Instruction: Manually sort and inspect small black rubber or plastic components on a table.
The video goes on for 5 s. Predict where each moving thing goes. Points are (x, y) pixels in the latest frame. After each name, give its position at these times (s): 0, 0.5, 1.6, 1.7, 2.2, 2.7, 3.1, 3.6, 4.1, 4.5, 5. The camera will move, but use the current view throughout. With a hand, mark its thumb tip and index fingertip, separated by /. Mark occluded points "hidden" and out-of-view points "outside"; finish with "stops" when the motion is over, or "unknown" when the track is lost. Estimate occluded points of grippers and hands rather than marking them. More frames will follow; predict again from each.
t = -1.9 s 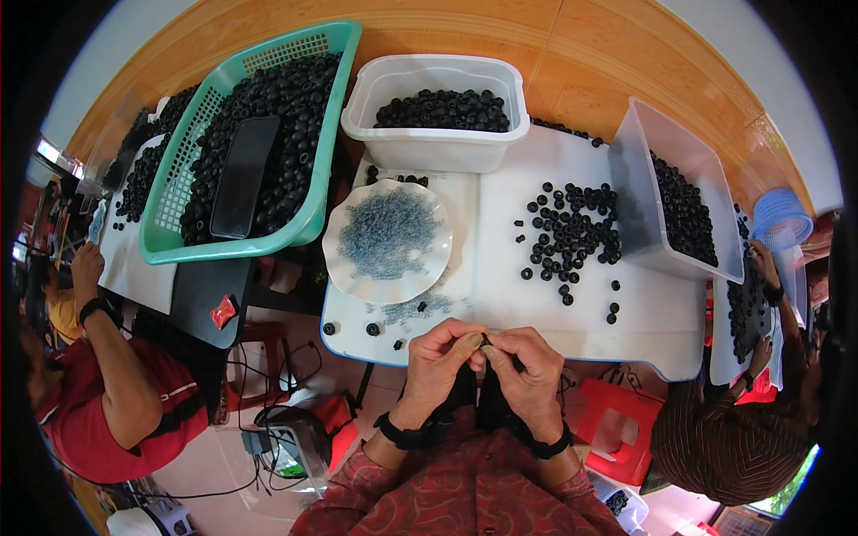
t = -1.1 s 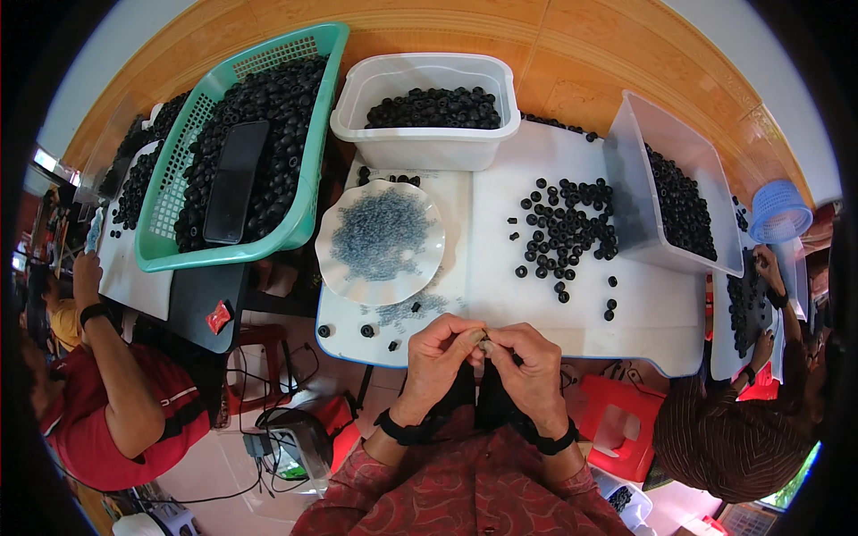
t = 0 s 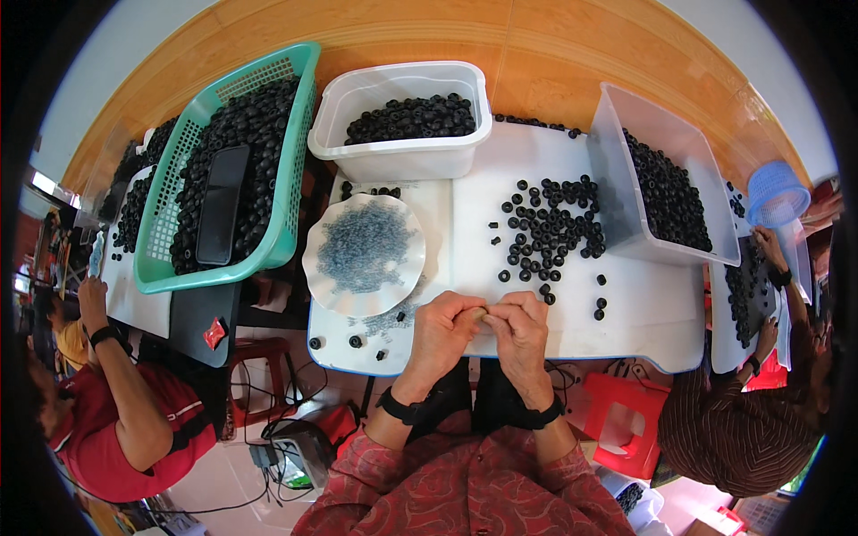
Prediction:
left hand: (479, 311)/(482, 304) (481, 311)/(484, 304) (500, 332)/(498, 310) (502, 333)/(501, 313) (499, 334)/(503, 322) (499, 338)/(500, 322) (503, 339)/(503, 317) (496, 337)/(496, 313) (483, 322)/(494, 310) (488, 320)/(496, 312) (497, 333)/(491, 314)
right hand: (489, 318)/(492, 312) (497, 316)/(496, 312) (466, 323)/(452, 317) (467, 324)/(454, 321) (469, 320)/(453, 320) (461, 319)/(451, 316) (463, 319)/(455, 318) (477, 311)/(461, 315) (518, 305)/(509, 302) (511, 308)/(504, 306) (456, 316)/(456, 305)

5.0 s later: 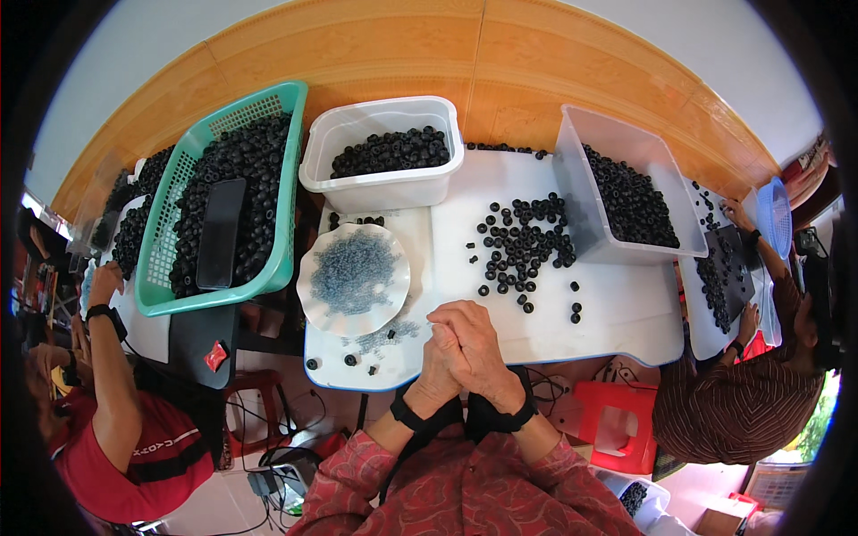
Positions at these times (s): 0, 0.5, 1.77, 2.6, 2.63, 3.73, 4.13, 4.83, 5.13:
left hand: (481, 344)/(475, 327) (484, 351)/(478, 336) (480, 332)/(472, 321) (481, 353)/(472, 337) (482, 354)/(473, 336) (471, 332)/(473, 325) (476, 342)/(469, 328) (472, 331)/(474, 325) (464, 331)/(464, 321)
right hand: (442, 328)/(441, 319) (450, 325)/(447, 329) (443, 326)/(441, 318) (448, 332)/(442, 326) (450, 333)/(444, 325) (489, 326)/(488, 313) (447, 323)/(441, 299) (505, 322)/(495, 304) (489, 332)/(493, 313)

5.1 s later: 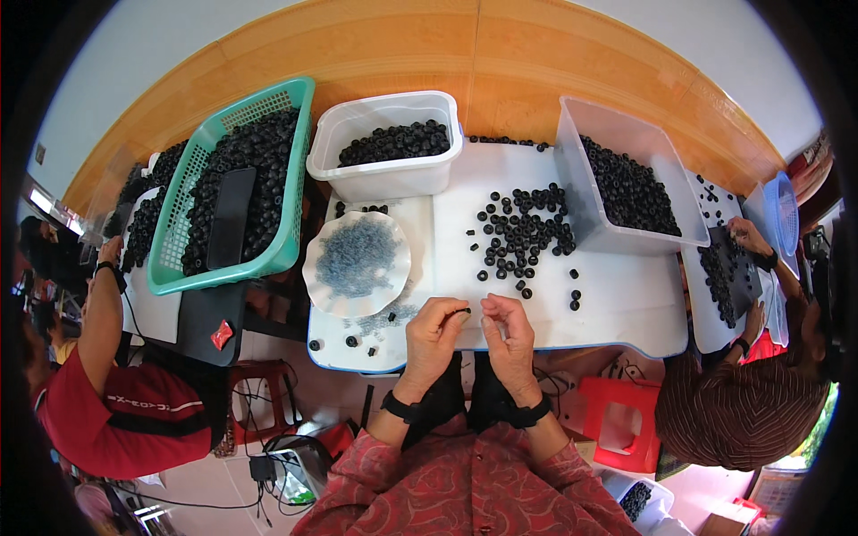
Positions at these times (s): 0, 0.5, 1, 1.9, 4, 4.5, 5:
black rubber ring: (466, 311) (469, 319) (467, 332) (474, 351) (453, 315) (397, 130) hidden
left hand: (463, 316)/(463, 306) (461, 327)/(467, 311) (466, 342)/(468, 322) (472, 363)/(473, 341) (445, 309)/(452, 309) (398, 136)/(407, 148) (437, 255)/(442, 253)
right hand: (488, 317)/(492, 298) (477, 324)/(476, 313) (479, 336)/(477, 327) (487, 348)/(480, 345) (519, 318)/(523, 326) (529, 308)/(535, 313) (530, 309)/(536, 315)

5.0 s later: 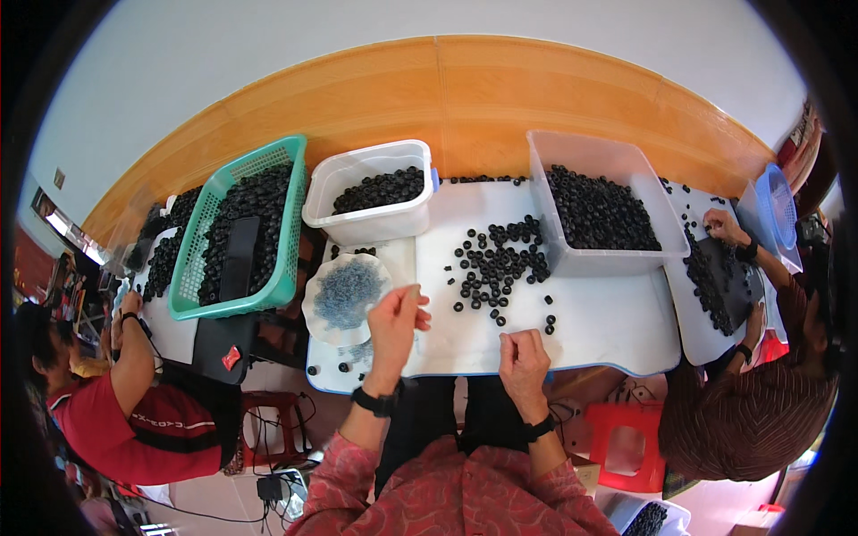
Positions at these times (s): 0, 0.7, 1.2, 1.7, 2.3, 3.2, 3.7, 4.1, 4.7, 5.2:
black rubber ring: (551, 319) (551, 319) (549, 321) (526, 310) (498, 283) hidden hidden hidden hidden hidden
left hand: (413, 290)/(420, 289) (443, 331)/(441, 326) (447, 335)/(445, 327) (450, 340)/(448, 329) (450, 343)/(450, 330) (451, 346)/(451, 331) (450, 346)/(450, 331) (449, 347)/(450, 331) (450, 345)/(450, 330) (451, 339)/(451, 327)
right hand: (506, 336)/(512, 341) (518, 342)/(524, 332) (540, 323)/(558, 300) (513, 317)/(528, 293) (502, 292)/(506, 272) (538, 292)/(529, 276) (532, 305)/(530, 297) (524, 311)/(525, 302) (524, 314)/(527, 303) (524, 317)/(522, 310)

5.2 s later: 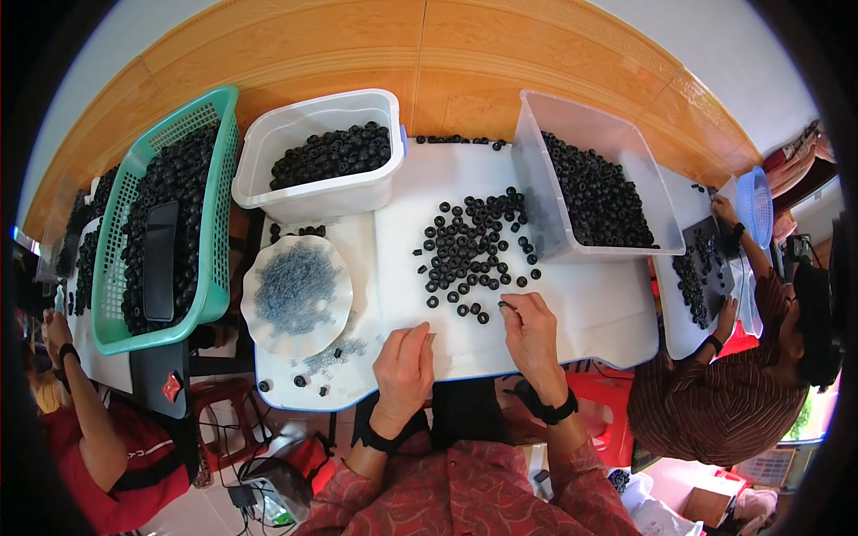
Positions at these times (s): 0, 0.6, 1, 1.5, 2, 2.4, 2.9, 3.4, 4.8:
black rubber ring: (463, 310) (463, 310) (462, 308) (450, 319) (436, 337) (433, 342) (430, 338) stops
small black cylindrical insert: (501, 304) (652, 442) (614, 429) (567, 412) (525, 395) (463, 352) (465, 346) (463, 350) (453, 326)
left hand: (427, 338)/(427, 326) (454, 321)/(457, 307) (461, 317)/(460, 303) (449, 327)/(447, 314) (431, 343)/(437, 321) (429, 348)/(434, 329) (439, 344)/(440, 327) (386, 353)/(386, 334) (384, 346)/(395, 351)
right hand: (508, 309)/(506, 301) (610, 421)/(611, 411) (720, 535)/outside outside (525, 403)/(519, 387) (465, 361)/(464, 343) (467, 356)/(467, 341) (467, 358)/(467, 344) (459, 341)/(460, 329)

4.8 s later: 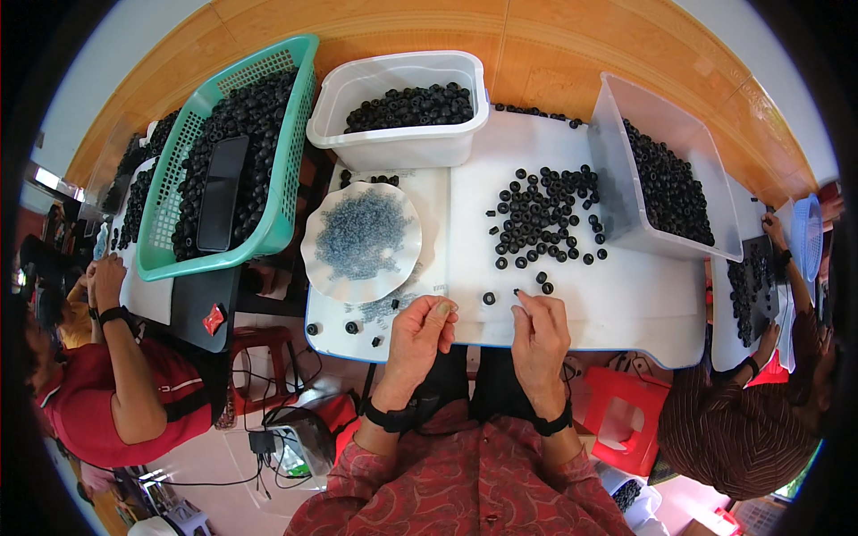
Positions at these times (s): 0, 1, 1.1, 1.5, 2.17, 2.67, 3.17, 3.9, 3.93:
black rubber ring: (488, 297) (488, 298) (490, 301) (492, 313) (495, 328) (495, 334) (494, 335) (483, 329) (483, 329)
left hand: (444, 303)/(454, 310) (488, 307)/(486, 293) (489, 308)/(487, 292) (489, 323)/(493, 304) (494, 340)/(499, 318) (492, 345)/(498, 324) (490, 347)/(497, 326) (482, 336)/(489, 319) (481, 336)/(488, 319)
right hand: (519, 309)/(522, 296) (513, 328)/(513, 323) (515, 328)/(514, 324) (521, 330)/(521, 326) (510, 337)/(511, 334) (508, 337)/(509, 336) (506, 335)/(503, 333) (514, 314)/(519, 306) (518, 310)/(523, 302)

